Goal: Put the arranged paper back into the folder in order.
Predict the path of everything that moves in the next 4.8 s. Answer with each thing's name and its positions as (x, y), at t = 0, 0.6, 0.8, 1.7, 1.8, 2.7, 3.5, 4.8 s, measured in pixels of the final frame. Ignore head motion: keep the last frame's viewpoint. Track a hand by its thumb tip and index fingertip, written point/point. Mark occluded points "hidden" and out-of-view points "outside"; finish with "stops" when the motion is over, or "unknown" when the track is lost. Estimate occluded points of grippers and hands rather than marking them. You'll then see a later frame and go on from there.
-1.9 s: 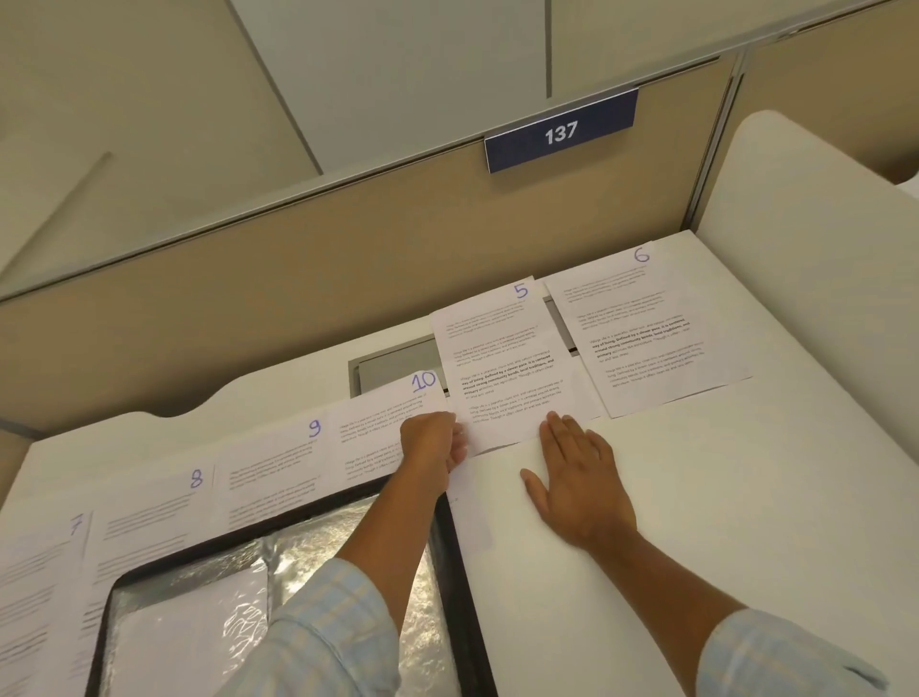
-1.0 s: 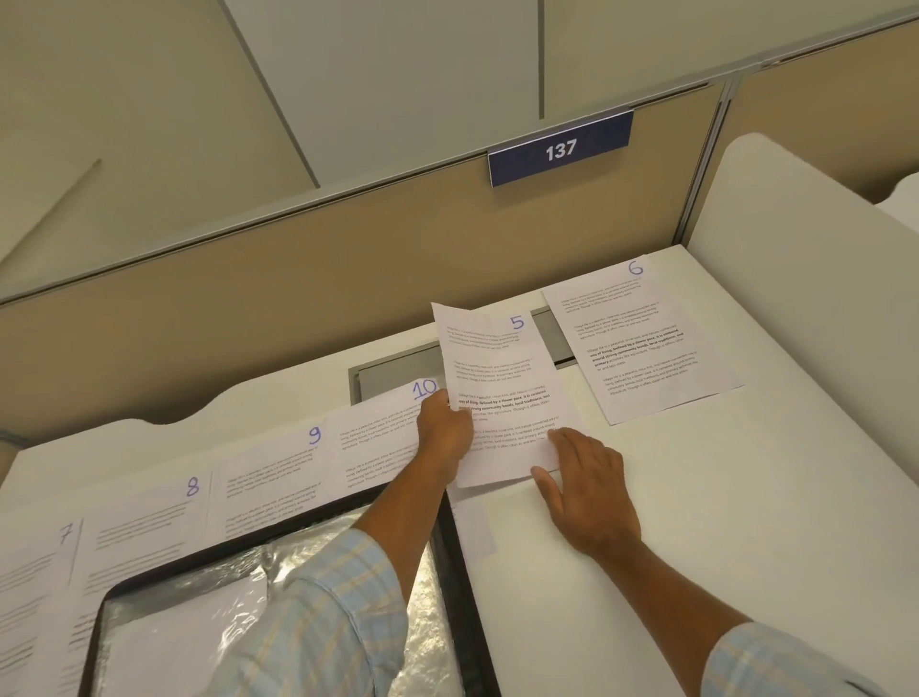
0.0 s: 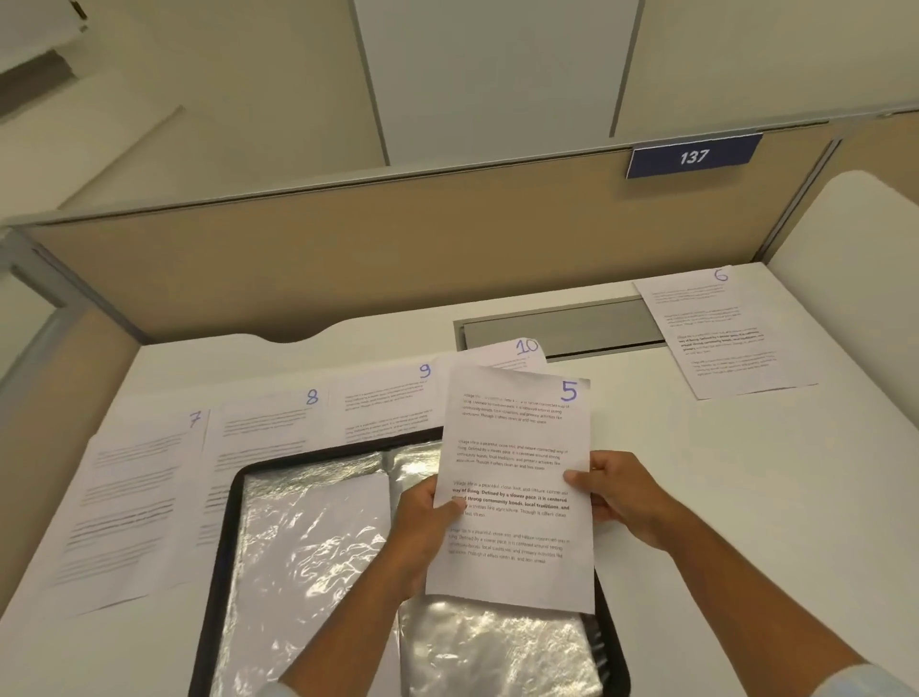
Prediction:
printed sheet numbered 5: (514, 486) (527, 415) (539, 382) (493, 307) (486, 305) (467, 288) (453, 358) (457, 442)
black folder with clear plastic sleeves: (402, 589) (402, 589) (402, 589) (398, 578) (398, 579) (399, 577) (398, 578) (398, 568)
left hand: (462, 503)/(469, 486) (399, 462)/(414, 450) (426, 455)/(433, 440) (430, 461)/(433, 463) (427, 463)/(427, 469) (430, 459)/(432, 460) (425, 441)/(433, 440) (444, 368)/(435, 349)
right hand: (567, 475)/(560, 472) (574, 428)/(571, 423) (579, 406)/(580, 402) (529, 345)/(531, 333) (523, 342)/(525, 332) (505, 330)/(505, 325) (504, 355)/(501, 349) (491, 419)/(485, 414)

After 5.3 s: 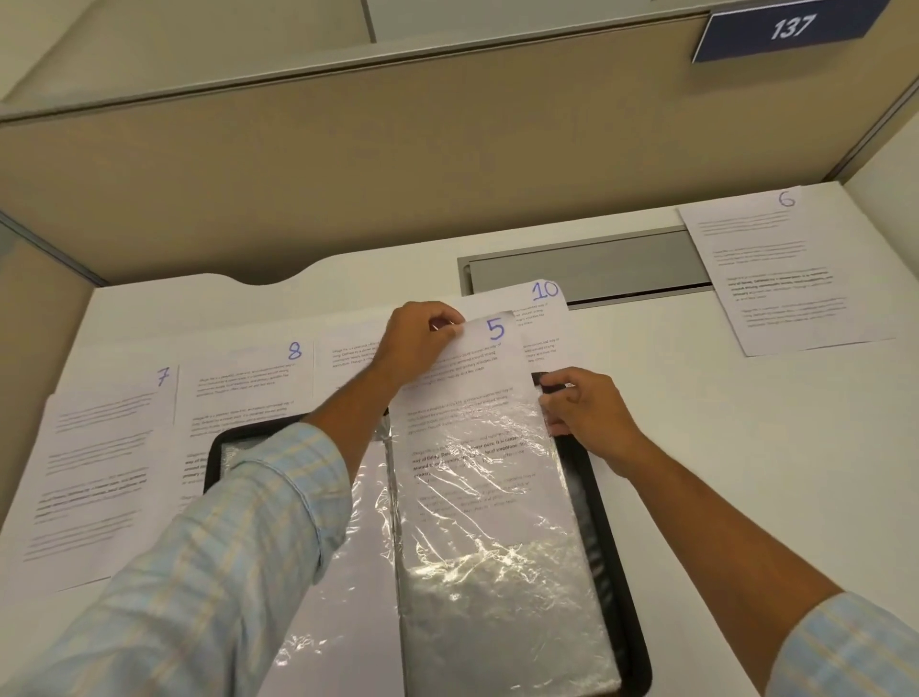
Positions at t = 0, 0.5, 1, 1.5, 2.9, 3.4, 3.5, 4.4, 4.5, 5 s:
printed sheet numbered 5: (474, 438) (492, 526) (500, 561) (491, 563) (337, 576) (308, 513) stops
black folder with clear plastic sleeves: (399, 553) (404, 557) (401, 560) (394, 583) (401, 570) (394, 555) stops
left hand: (460, 330)/(463, 327) (473, 391)/(482, 397) (481, 411)/(488, 396) (510, 538)/(499, 544) (225, 604)/(207, 555) (319, 619)/(291, 551) (319, 620)/(289, 553) (565, 576)/(514, 507) (615, 552)/(560, 481) (758, 395)/(711, 365)
right hand: (546, 398)/(541, 387) (544, 390)/(540, 381) (543, 399)/(545, 389) (549, 520)/(524, 523) (496, 610)/(513, 594) (496, 615)/(511, 573) (494, 615)/(512, 571) (605, 577)/(620, 506) (645, 547)/(663, 481) (780, 422)/(795, 385)

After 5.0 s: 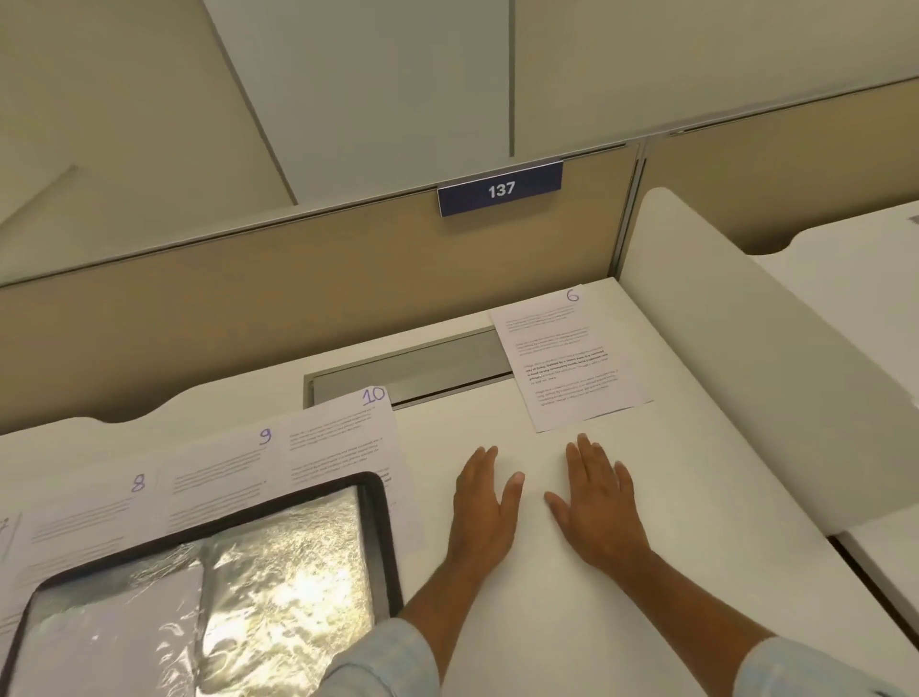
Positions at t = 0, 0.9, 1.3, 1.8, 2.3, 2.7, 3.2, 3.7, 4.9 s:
printed sheet numbered 6: (567, 359) (541, 393) (511, 421) (455, 504) (379, 553) (377, 503) (383, 425) (360, 366) (281, 389)
black folder with clear plastic sleeves: (201, 618) (201, 618) (201, 618) (201, 618) (201, 618) (201, 618) (201, 618) (201, 618) (192, 684)
left hand: (514, 468)/(492, 445) (520, 399)/(525, 390) (488, 431)/(494, 416) (399, 528)/(407, 507) (273, 595)/(283, 582) (233, 539)/(248, 517) (249, 526)/(253, 531) (242, 544)/(234, 553) (259, 539)/(269, 541)
right hand: (553, 489)/(575, 452) (558, 471)/(573, 446) (532, 446)/(544, 424) (490, 458)/(494, 466) (405, 535)/(403, 531) (391, 502)/(389, 495) (396, 438)/(397, 434) (360, 396)/(365, 387) (294, 403)/(297, 394)

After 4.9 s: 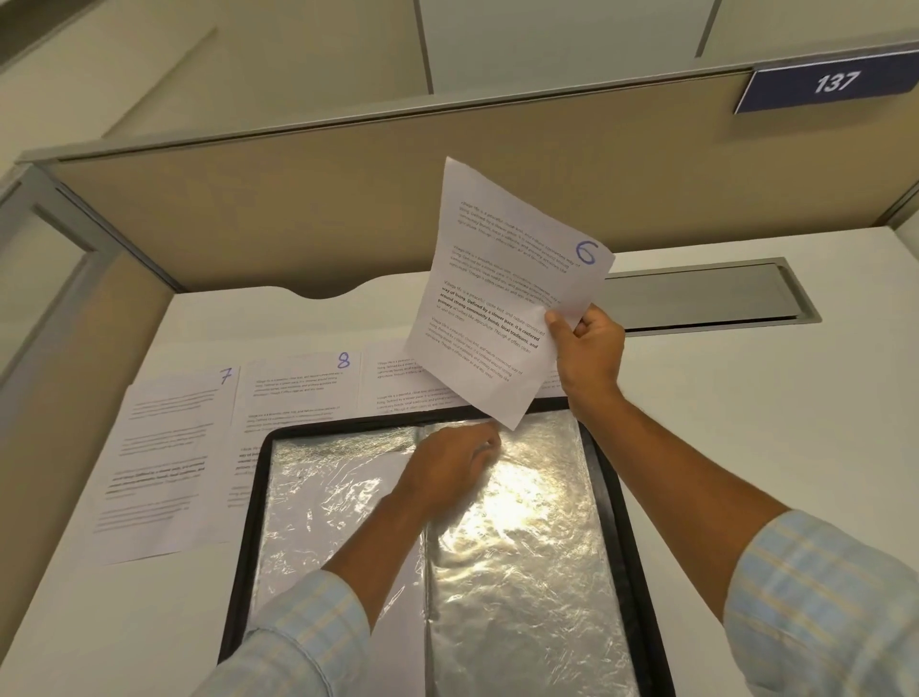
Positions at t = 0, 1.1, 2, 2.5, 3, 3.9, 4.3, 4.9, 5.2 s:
printed sheet numbered 6: (503, 295) (489, 373) (503, 418) (513, 479) (522, 562) (523, 579) (475, 604) (363, 581) (345, 585)
black folder with clear plastic sleeves: (429, 560) (429, 559) (431, 554) (430, 556) (431, 561) (425, 586) (411, 614) (432, 584) (429, 567)
left hand: (489, 444)/(495, 447) (468, 438)/(471, 435) (490, 338)/(482, 310) (497, 376)/(505, 372) (517, 443)/(511, 439) (545, 602)/(520, 554) (493, 596)/(496, 586) (276, 593)/(283, 553) (240, 607)/(238, 566)
right hand: (550, 313)/(554, 304) (539, 352)/(534, 341) (539, 389)/(530, 382) (575, 419)/(573, 409) (574, 414)/(578, 407) (588, 541)/(576, 544) (500, 618)/(481, 582) (491, 646)/(518, 584) (495, 641)/(515, 580)

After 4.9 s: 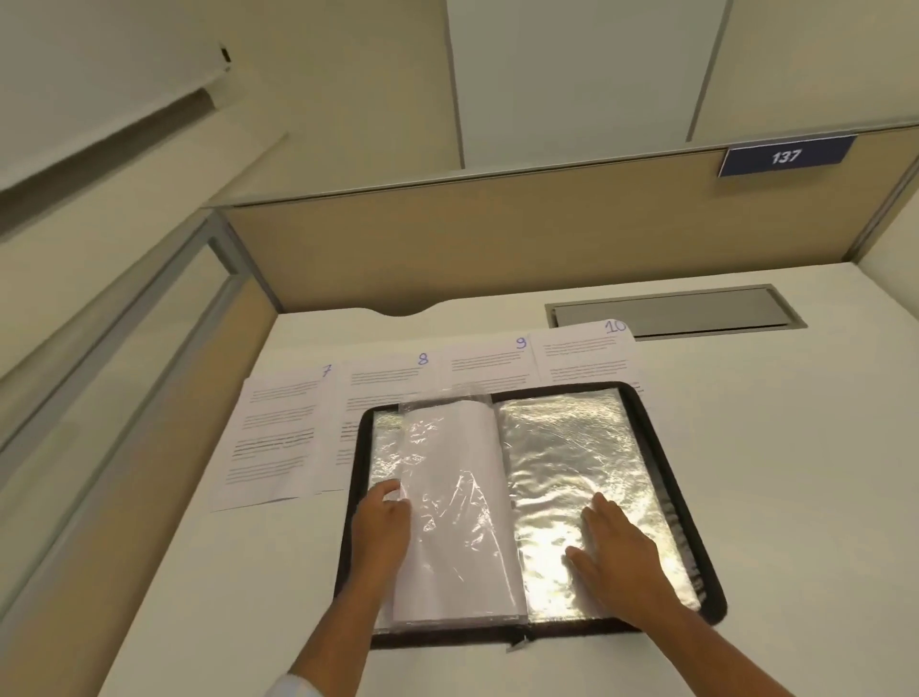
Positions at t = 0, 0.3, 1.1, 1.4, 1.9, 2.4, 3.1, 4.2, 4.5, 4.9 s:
printed sheet numbered 6: (457, 510) (433, 520) (407, 507) stops
printed sheet numbered 7: (276, 435) (276, 435) (276, 435) (276, 435) (276, 435) (277, 438) (309, 481) (517, 470) (547, 453) (561, 408)
left hand: (396, 506)/(397, 481) (363, 522)/(357, 496) (454, 572)/(428, 523) (381, 560)/(365, 511) (283, 497)/(278, 459) (255, 492)/(267, 470) (290, 552)/(301, 520) (456, 481)/(457, 476) (486, 458)/(489, 455) (495, 411)/(507, 405)
right hand: (570, 546)/(583, 515) (570, 555)/(580, 513) (567, 546)/(583, 515) (466, 536)/(496, 502) (297, 537)/(325, 485) (290, 535)/(325, 493) (326, 469)/(319, 466) (574, 467)/(562, 457) (596, 439)/(589, 439) (606, 408)/(601, 405)

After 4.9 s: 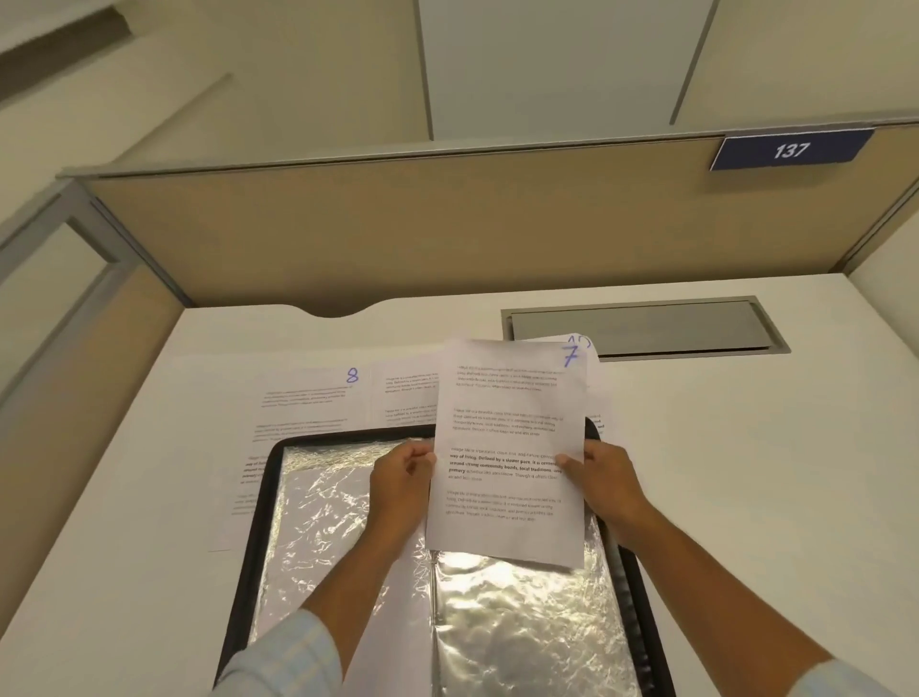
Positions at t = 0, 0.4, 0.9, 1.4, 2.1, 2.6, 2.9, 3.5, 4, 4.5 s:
printed sheet numbered 7: (510, 448) (550, 363) (559, 314) (540, 303) (520, 306) (513, 309) (504, 330) (523, 347) (506, 379) (507, 369)
black folder with clear plastic sleeves: (434, 568) (434, 568) (434, 568) (437, 558) (437, 562) (436, 557) (436, 548) (436, 551) (436, 562) (437, 565)
left hand: (427, 459)/(441, 453) (451, 446)/(460, 428) (476, 451)/(470, 437) (473, 442)/(477, 450) (478, 446)/(477, 449) (480, 444)/(484, 446) (479, 437)/(481, 439) (480, 446)/(473, 439) (470, 447)/(465, 447) (461, 442)/(461, 444)
right hand: (560, 457)/(555, 452) (586, 388)/(583, 381) (585, 351)/(587, 341) (566, 339)/(567, 328) (547, 344)/(549, 333) (542, 349)/(544, 336) (540, 365)/(538, 351) (562, 374)/(556, 359) (555, 377)/(544, 363) (554, 376)/(544, 361)

